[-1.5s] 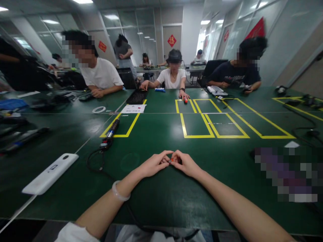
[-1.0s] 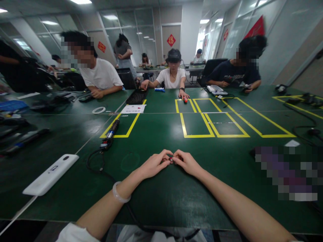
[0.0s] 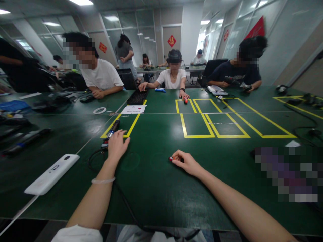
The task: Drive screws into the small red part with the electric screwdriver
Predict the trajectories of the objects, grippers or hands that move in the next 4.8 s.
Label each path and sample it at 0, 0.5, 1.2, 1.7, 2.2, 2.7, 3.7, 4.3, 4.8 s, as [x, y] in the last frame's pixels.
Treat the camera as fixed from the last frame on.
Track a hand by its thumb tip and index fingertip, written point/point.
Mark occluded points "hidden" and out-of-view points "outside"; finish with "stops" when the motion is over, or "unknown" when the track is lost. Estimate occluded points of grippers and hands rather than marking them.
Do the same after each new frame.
black and blue electric screwdriver: [112, 132] [112, 134] [156, 139] [171, 144] [174, 145] [173, 144] [111, 132] stops
left hand: [129, 138]/[126, 132] [116, 142]/[108, 139] [155, 151]/[153, 142] [168, 161]/[168, 148] [171, 165]/[171, 149] [168, 159]/[168, 145] [111, 142]/[105, 137] [128, 137]/[127, 137] [173, 160]/[175, 150]

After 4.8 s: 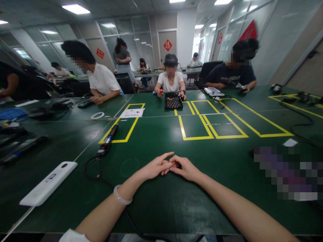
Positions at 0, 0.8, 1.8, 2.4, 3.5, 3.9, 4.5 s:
black and blue electric screwdriver: [108, 139] [108, 139] [109, 139] [118, 138] [170, 145] [170, 145] [137, 136]
left hand: [172, 164]/[175, 153] [171, 162]/[172, 161] [111, 148]/[103, 148] [123, 147]/[116, 145] [171, 164]/[169, 149] [170, 162]/[169, 147] [138, 146]/[133, 138]
right hand: [170, 168]/[169, 166] [172, 162]/[172, 162] [172, 164]/[173, 162] [172, 163]/[173, 162] [171, 163]/[172, 160] [172, 162]/[170, 161] [174, 162]/[172, 162]

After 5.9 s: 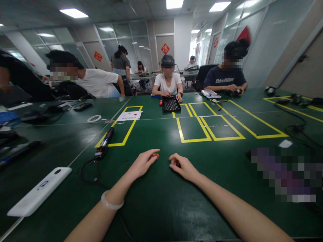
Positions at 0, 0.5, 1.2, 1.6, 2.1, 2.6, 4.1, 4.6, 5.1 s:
black and blue electric screwdriver: [105, 142] [105, 142] [105, 142] [105, 142] [106, 141] [114, 141] [170, 149] [130, 140] [107, 142]
small red part: [157, 155] [169, 165] [170, 163] [169, 163] [169, 163] [168, 164] [170, 162] hidden hidden
left hand: [157, 157]/[160, 151] [170, 169]/[173, 160] [169, 164]/[172, 162] [169, 165]/[171, 163] [109, 148]/[100, 145] [119, 150]/[111, 148] [167, 164]/[166, 150] [130, 149]/[126, 141] [107, 151]/[100, 146]

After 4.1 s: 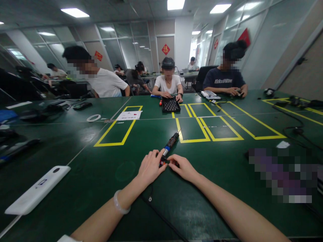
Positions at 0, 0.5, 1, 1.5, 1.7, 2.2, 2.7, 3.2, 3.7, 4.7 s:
black and blue electric screwdriver: [168, 149] [129, 140] [106, 141] [104, 143] [104, 143] [104, 143] [104, 143] [104, 143] [104, 143] [119, 141]
small red part: [169, 161] hidden hidden hidden [144, 148] [169, 170] [167, 166] stops
left hand: [165, 164]/[165, 150] [129, 148]/[125, 141] [105, 150]/[99, 145] [110, 144]/[107, 145] [142, 149]/[145, 148] [166, 168]/[171, 158] [166, 167]/[166, 166] [166, 167]/[167, 166] [146, 150]/[145, 144] [124, 151]/[118, 146]
right hand: [170, 165]/[167, 162] [171, 165]/[168, 163] [170, 166]/[168, 165] [170, 166]/[168, 165] [170, 167]/[167, 164] [165, 174]/[165, 172] [167, 169]/[167, 167] [168, 167]/[167, 166] stops

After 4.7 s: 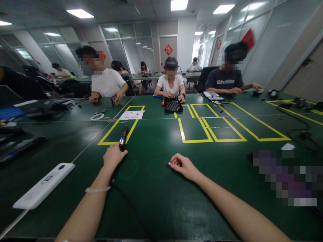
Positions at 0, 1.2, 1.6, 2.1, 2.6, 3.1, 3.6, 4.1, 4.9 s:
black and blue electric screwdriver: [123, 140] [170, 149] [168, 146] [123, 139] [111, 138] stops
left hand: [127, 149]/[121, 145] [170, 167]/[168, 152] [166, 162]/[165, 148] [125, 147]/[120, 140] [111, 146]/[107, 148] [166, 165]/[169, 157] [170, 170]/[173, 162] [170, 168]/[171, 168] [168, 164]/[167, 163]
right hand: [170, 166]/[172, 163] [171, 167]/[170, 167] [173, 166]/[170, 163] [173, 166]/[170, 164] [173, 167]/[170, 165] [171, 170]/[169, 163] [170, 172]/[170, 171] [170, 169]/[171, 168] [172, 167]/[172, 165]

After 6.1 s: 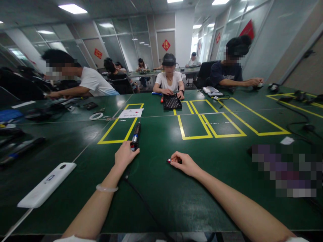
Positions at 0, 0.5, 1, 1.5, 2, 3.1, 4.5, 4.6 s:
black and blue electric screwdriver: [135, 138] [169, 145] [171, 146] [165, 143] [125, 137] [119, 138] stops
left hand: [139, 148]/[133, 144] [168, 163]/[167, 148] [172, 164]/[168, 150] [164, 158]/[162, 146] [126, 146]/[122, 139] [167, 162]/[170, 152] [169, 164]/[170, 162] [165, 159]/[165, 159]

